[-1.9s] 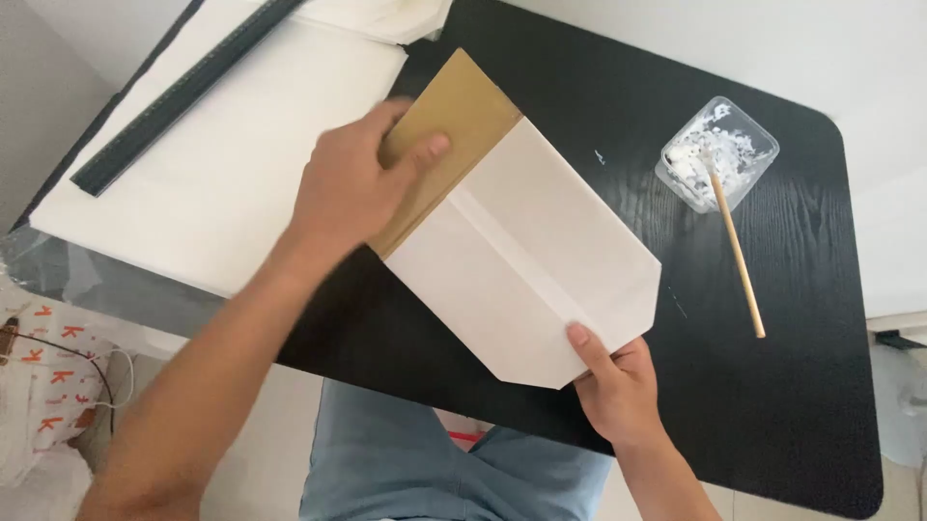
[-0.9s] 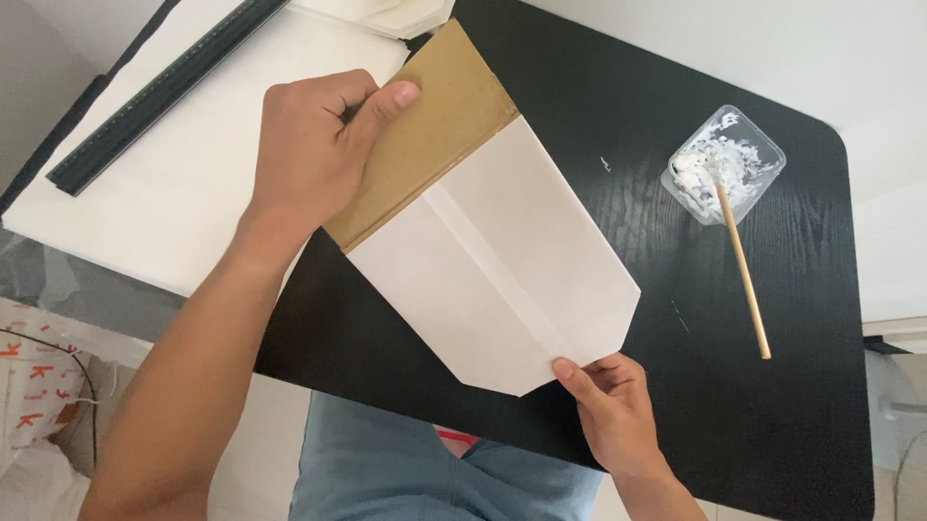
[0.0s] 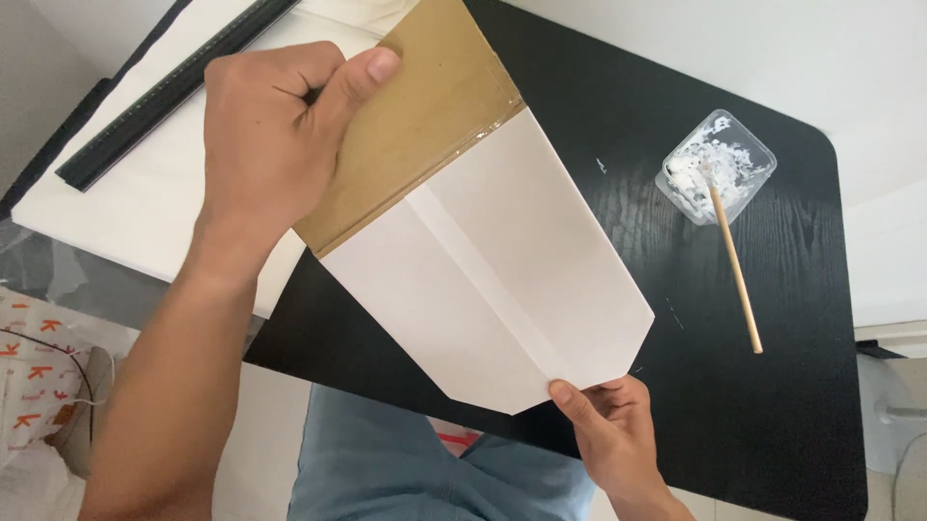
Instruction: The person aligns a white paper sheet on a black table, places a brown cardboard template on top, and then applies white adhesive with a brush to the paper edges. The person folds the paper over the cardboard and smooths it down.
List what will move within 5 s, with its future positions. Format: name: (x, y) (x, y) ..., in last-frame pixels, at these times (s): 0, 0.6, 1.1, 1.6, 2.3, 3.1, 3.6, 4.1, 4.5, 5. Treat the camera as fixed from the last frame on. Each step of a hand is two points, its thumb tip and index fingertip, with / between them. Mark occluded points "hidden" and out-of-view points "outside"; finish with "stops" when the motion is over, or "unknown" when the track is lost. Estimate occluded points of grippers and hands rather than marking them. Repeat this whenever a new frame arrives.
white folded paper bag: (492, 272) (494, 280) (499, 295) stops
brown cardboard template: (416, 127) (467, 161) (473, 182) (466, 179) stops
left hand: (389, 48)/(285, 123) (463, 111)/(435, 146) (476, 237)/(467, 213) (475, 242)/(461, 216) (474, 242)/(464, 212) (476, 241)/(466, 210) (475, 250)/(464, 213) (475, 249)/(464, 220) (474, 248)/(463, 215) (466, 238)/(466, 219)
right hand: (556, 384)/(546, 353) (590, 277)/(577, 253) (560, 268)/(557, 250) (516, 243)/(505, 217) (493, 236)/(489, 213) (483, 234)/(481, 213) (477, 243)/(476, 222) (475, 234)/(472, 220) (478, 228)/(472, 216) (480, 229)/(474, 206)

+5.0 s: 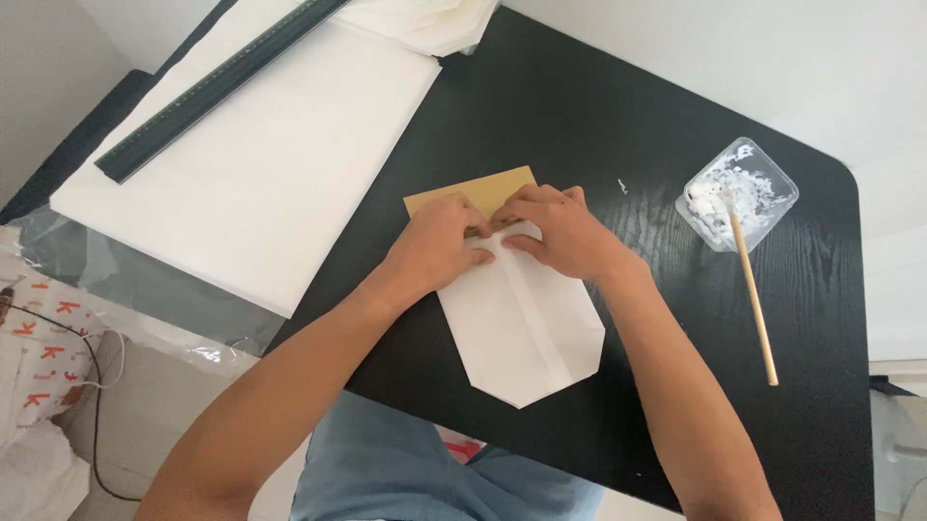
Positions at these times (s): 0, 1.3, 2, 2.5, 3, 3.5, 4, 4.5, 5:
white folded paper bag: (521, 313) (520, 309) (516, 282) (518, 282) (544, 220) (553, 221) (538, 207) (506, 217) (608, 226)
brown cardboard template: (484, 191) (488, 184) (502, 172) (505, 173) (500, 111) (481, 138) (458, 126) (439, 121) (404, 139)
left hand: (486, 253)/(486, 234) (497, 229)/(491, 225) (489, 205)/(486, 206) (489, 201)/(488, 210) (494, 158)/(493, 160) (483, 102)/(463, 114) (455, 76)/(422, 117) (429, 53)/(376, 113) (261, 17)/(240, 93)
right hand: (500, 246)/(496, 223) (511, 227)/(494, 205) (608, 270)/(599, 255) (612, 269)/(601, 255) (619, 268)/(607, 246) (638, 262)/(620, 248) (593, 284)/(584, 278) (571, 305)/(564, 307) (697, 293)/(692, 258)

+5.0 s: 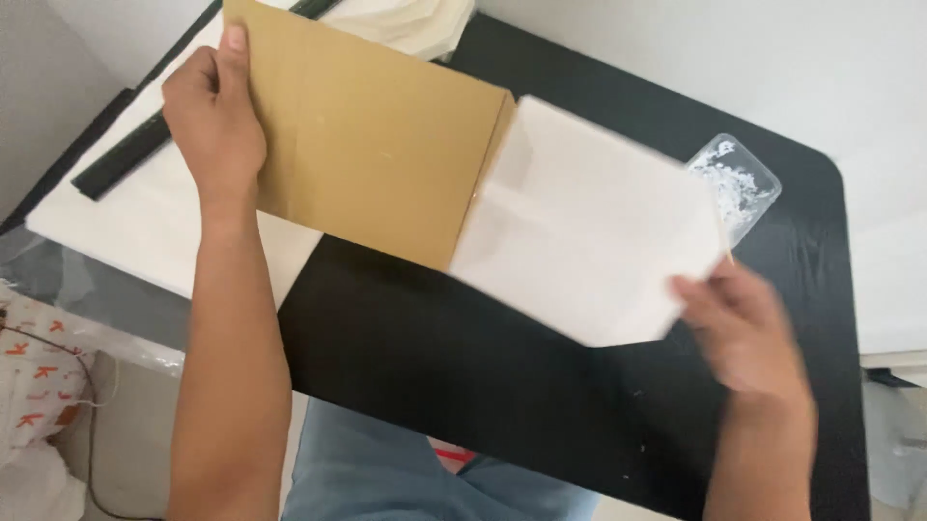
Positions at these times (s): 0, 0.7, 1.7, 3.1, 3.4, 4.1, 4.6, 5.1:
white folded paper bag: (587, 224) (619, 206) outside outside outside outside outside outside
brown cardboard template: (377, 145) (514, 254) stops
long black ruler: (156, 133) (156, 133) outside outside outside outside (166, 3) (193, 38)
left hand: (231, 30)/(213, 105) (426, 168)/(422, 158) outside (184, 26)/outside (181, 27)/outside (182, 30)/outside (202, 58)/(197, 24) (226, 78)/(224, 49)
right hand: (676, 287)/(671, 253) (711, 248)/(738, 220) (510, 3)/outside (335, 36)/outside (339, 48)/outside outside outside outside

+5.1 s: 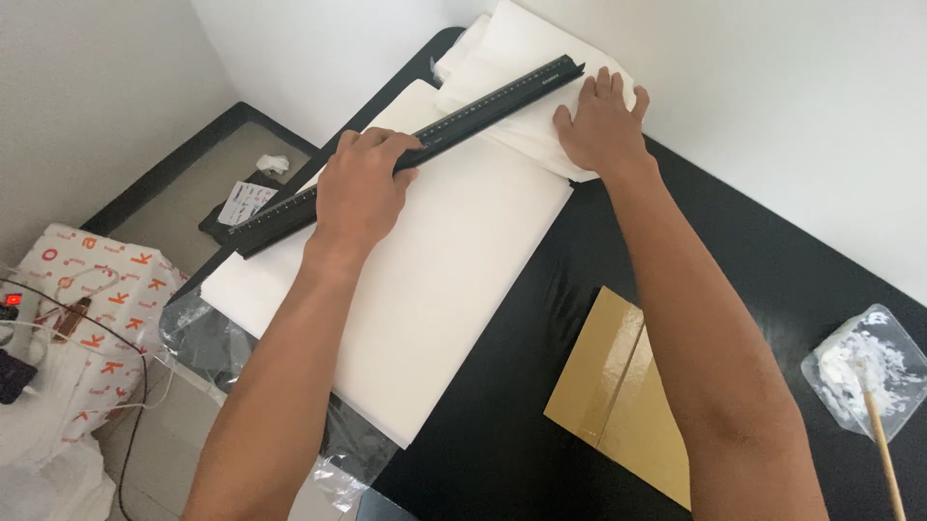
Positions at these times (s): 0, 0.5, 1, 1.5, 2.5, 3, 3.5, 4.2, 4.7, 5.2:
brown cardboard template: (646, 405) (646, 405) (646, 405) (646, 405) (646, 405) (646, 405) (646, 405) (711, 457) (840, 506) outside
flat white paper sheet: (403, 260) (403, 260) (409, 270) (412, 271) (414, 275) (449, 310) (583, 437) (572, 465) (597, 450) (624, 472)
left hand: (408, 173)/(415, 148) (411, 179)/(420, 155) (404, 178)/(416, 149) (402, 186)/(411, 152) (398, 193)/(405, 158) (401, 190)/(406, 155) (545, 368)/(554, 335) (579, 494)/(577, 443) (574, 480)/(590, 445) (596, 463)/(612, 459)
right hand: (562, 105)/(591, 78) (493, 311)/(452, 265) (467, 358)/(450, 337) (467, 357)/(457, 343) (465, 353)/(464, 339) (512, 375)/(513, 363) outside/(643, 512) (714, 439)/(765, 370) (906, 485)/(912, 470) outside

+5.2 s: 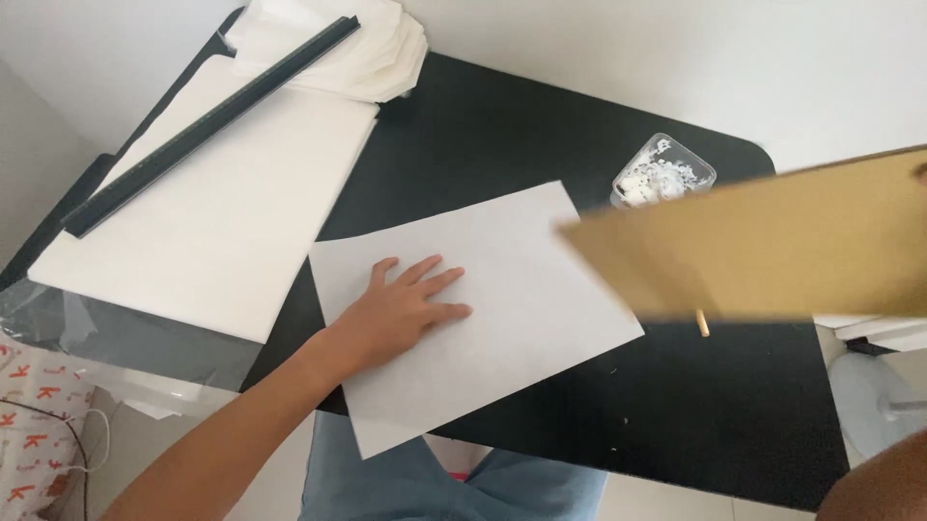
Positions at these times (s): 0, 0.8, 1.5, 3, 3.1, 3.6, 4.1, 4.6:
brown cardboard template: (768, 246) (516, 275) (516, 274) (494, 282) (494, 282) (490, 280) (498, 274) (498, 274)
flat white paper sheet: (463, 311) (459, 313) (481, 283) (485, 271) stops
left hand: (443, 314)/(465, 312) (437, 286)/(439, 262) (442, 276)/(439, 248) (436, 262)/(429, 239) (438, 264)/(432, 241) (434, 258)/(430, 245) stops
right hand: (855, 166)/(826, 137) (445, 198)/(438, 162) (551, 270)/(570, 236) (581, 283)/(564, 263) (582, 282)/(566, 264) (589, 282)/(562, 268) (587, 282)/(567, 260) (589, 286)/(574, 278)

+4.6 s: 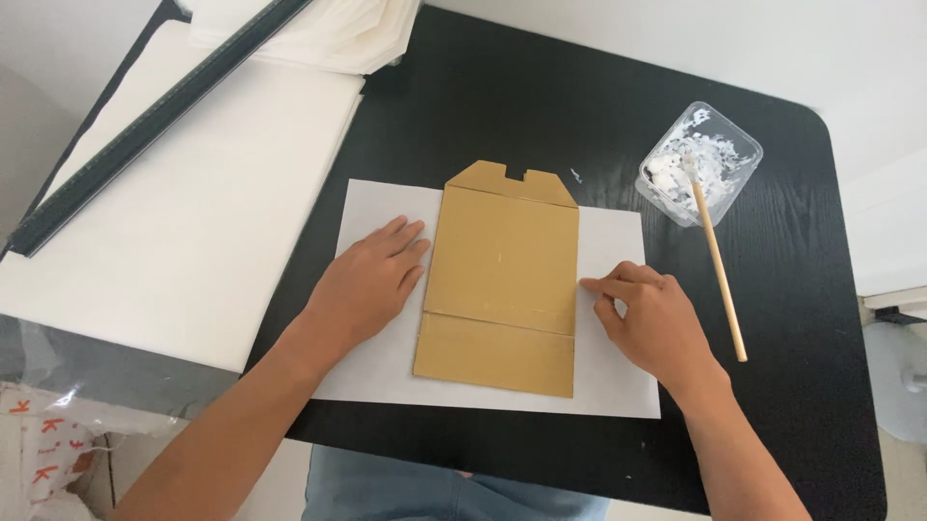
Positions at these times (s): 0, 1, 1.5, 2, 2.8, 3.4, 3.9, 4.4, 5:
brown cardboard template: (501, 282) (497, 282) (496, 279) (494, 279) (493, 281) (503, 270) (617, 101) (516, 245) (490, 261)
left hand: (422, 268)/(427, 245) (425, 270)/(429, 249) (423, 269)/(429, 243) (423, 269)/(430, 244) (421, 269)/(430, 242) (413, 268)/(427, 241) (421, 260)/(428, 237) (431, 256)/(434, 197) (432, 257)/(431, 226)
right hand: (605, 298)/(588, 286) (602, 298)/(577, 267) (600, 298)/(576, 266) (599, 298)/(573, 267) (580, 264)/(583, 224) (560, 168)/(566, 165) (769, 169)/(793, 103) (566, 341)/(574, 278) (566, 290)/(570, 267)

